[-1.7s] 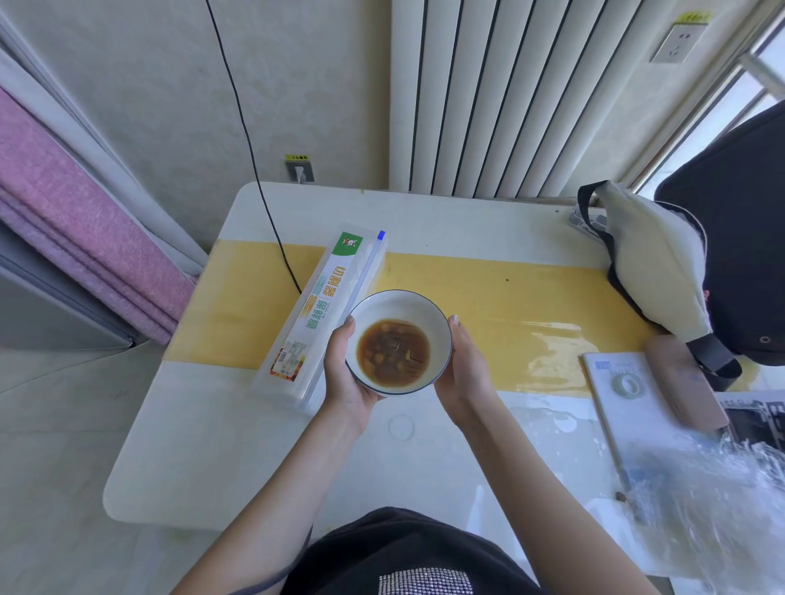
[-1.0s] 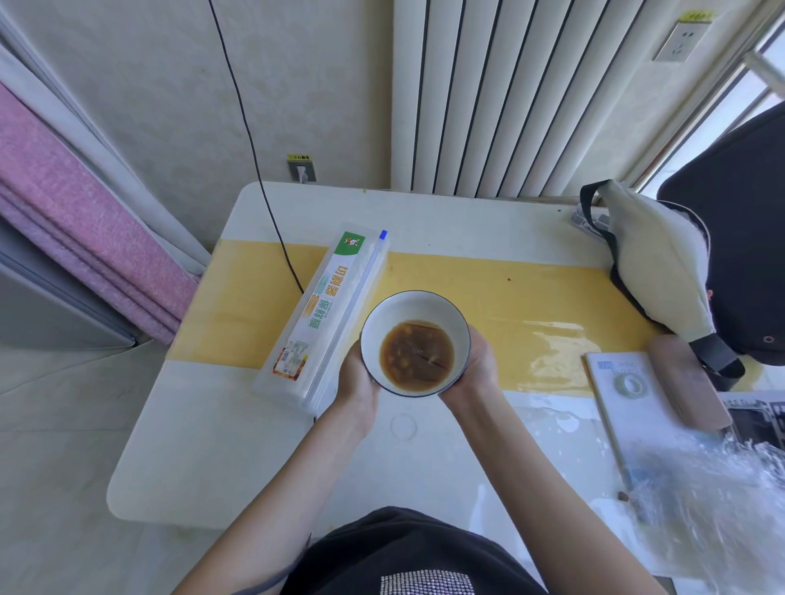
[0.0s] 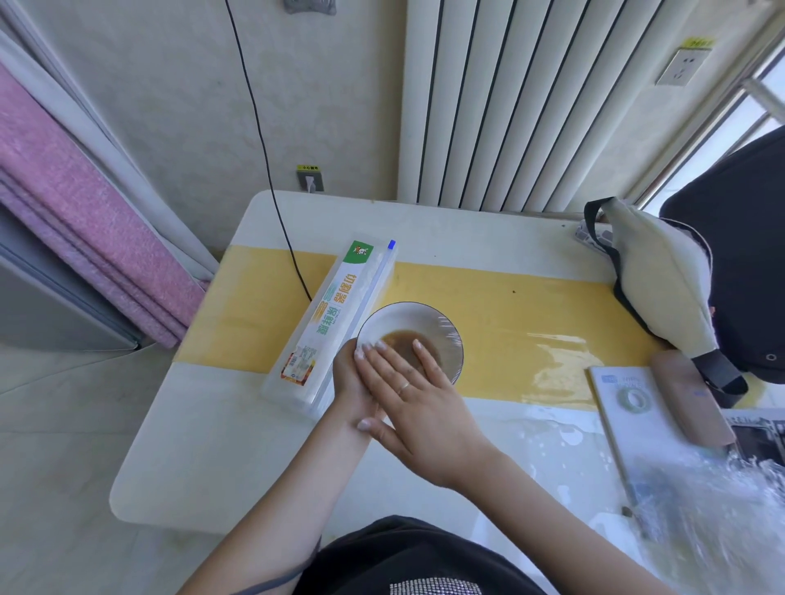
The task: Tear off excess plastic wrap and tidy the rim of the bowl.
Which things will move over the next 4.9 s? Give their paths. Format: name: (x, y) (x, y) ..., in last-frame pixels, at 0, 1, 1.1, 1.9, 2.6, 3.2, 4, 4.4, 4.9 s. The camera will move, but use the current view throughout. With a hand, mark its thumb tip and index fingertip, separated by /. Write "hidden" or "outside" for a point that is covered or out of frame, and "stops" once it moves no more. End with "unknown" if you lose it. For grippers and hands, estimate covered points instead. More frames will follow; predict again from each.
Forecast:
white bowl of soup covered with plastic wrap: (411, 343) (414, 374) (415, 374) (394, 385) (344, 369) (317, 355) (348, 325) (341, 330) (330, 331)
left hand: (368, 339)/(379, 348) (383, 358)/(393, 360) (368, 357)/(384, 364) (358, 342)/(386, 369) (296, 360)/(330, 349) (281, 344)/(306, 330) (321, 318)/(353, 310) (322, 309)/(348, 306) (301, 324)/(324, 308)
right hand: (360, 411)/(361, 355) (451, 332)/(424, 346) (455, 333)/(429, 344) (424, 325)/(435, 364) (404, 352)/(386, 360) (373, 333)/(355, 348) (399, 299)/(379, 314) (381, 275)/(366, 272) (383, 297)/(355, 300)

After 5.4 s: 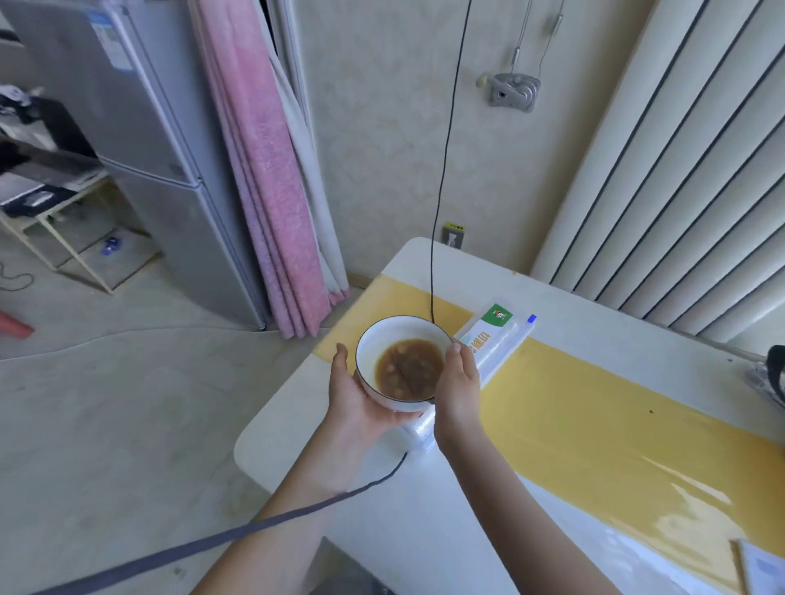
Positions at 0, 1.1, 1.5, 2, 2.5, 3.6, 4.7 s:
white bowl of soup covered with plastic wrap: (405, 362) (214, 278) (142, 258) (198, 233) (278, 237) (333, 270) (370, 348)
long plastic wrap dispenser box: (478, 351) (478, 351) (478, 351) (478, 351) (478, 351) (478, 351) (461, 362)
left hand: (358, 341)/(407, 343) (192, 254)/(229, 269) (107, 231)/(167, 253) (179, 208)/(213, 228) (271, 211)/(285, 229) (338, 234)/(349, 265) (375, 315)/(380, 328)
right hand: (457, 346)/(438, 337) (257, 270)/(235, 259) (174, 244)/(173, 241) (236, 231)/(217, 224) (308, 241)/(306, 234) (355, 331)/(359, 324) (405, 374)/(461, 388)

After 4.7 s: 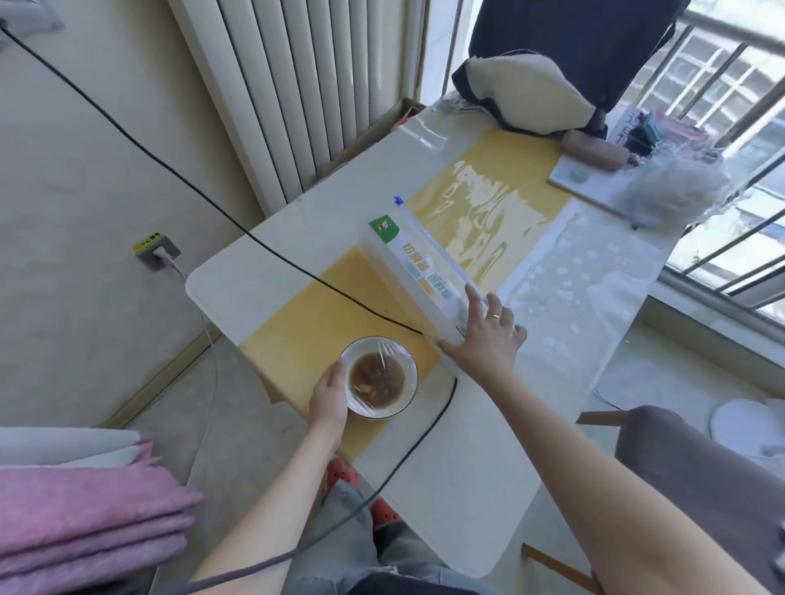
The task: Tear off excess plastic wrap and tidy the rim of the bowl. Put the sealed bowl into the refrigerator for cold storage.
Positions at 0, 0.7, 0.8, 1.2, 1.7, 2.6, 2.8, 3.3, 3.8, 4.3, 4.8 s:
white bowl of soup covered with plastic wrap: (377, 377) (372, 380) (372, 380) (372, 380) (372, 380) (357, 373) (319, 364) (6, 483) hidden hidden hidden
long plastic wrap dispenser box: (429, 280) (429, 266) (428, 264) (433, 269) (428, 272) (440, 289) (440, 289) (440, 289) hidden hidden hidden
long black cable: (270, 250) (270, 250) (296, 259) (275, 264) (265, 286) (146, 300) (146, 300) (146, 300) (146, 300) (146, 300) hidden
left hand: (343, 357)/(347, 360) (357, 289)/(356, 302) (346, 291)/(357, 293) (317, 305)/(322, 302) (326, 326)/(332, 326) (316, 355)/(335, 367) (273, 346)/(307, 349) outside unknown
right hand: (435, 338)/(471, 285) (427, 306)/(473, 262) (430, 296)/(474, 261) (437, 300)/(478, 263) (427, 333)/(469, 272) (395, 350)/(388, 365) (359, 331)/(351, 347) (39, 404)/(50, 434) unknown

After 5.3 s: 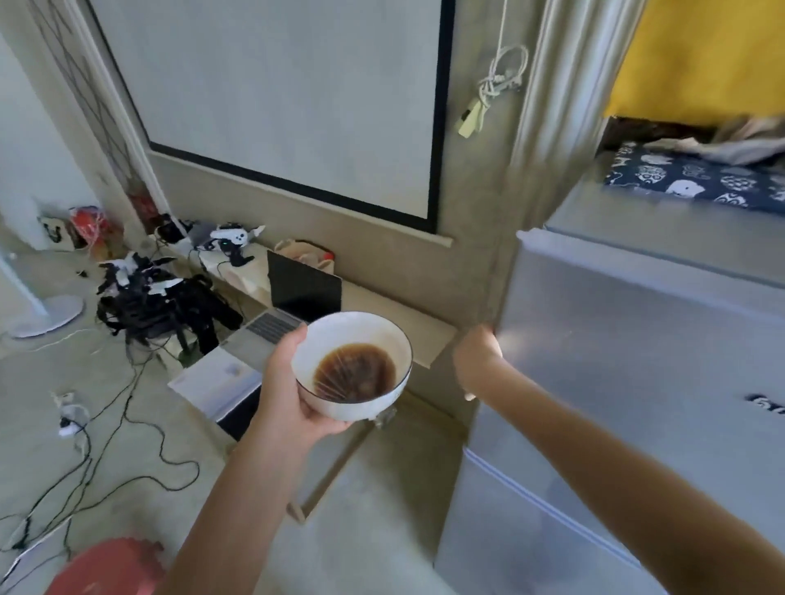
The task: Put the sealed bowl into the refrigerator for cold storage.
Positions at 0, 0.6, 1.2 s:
white bowl of soup covered with plastic wrap: (352, 364) (373, 337) (470, 390)
silver upper refrigerator door: (650, 436) (712, 493) outside
left hand: (315, 332)/(332, 342) (349, 289)/(365, 306) (455, 331)/(471, 358)
right hand: (464, 368)/(466, 354) (467, 403)/(477, 404) (590, 582)/(586, 576)

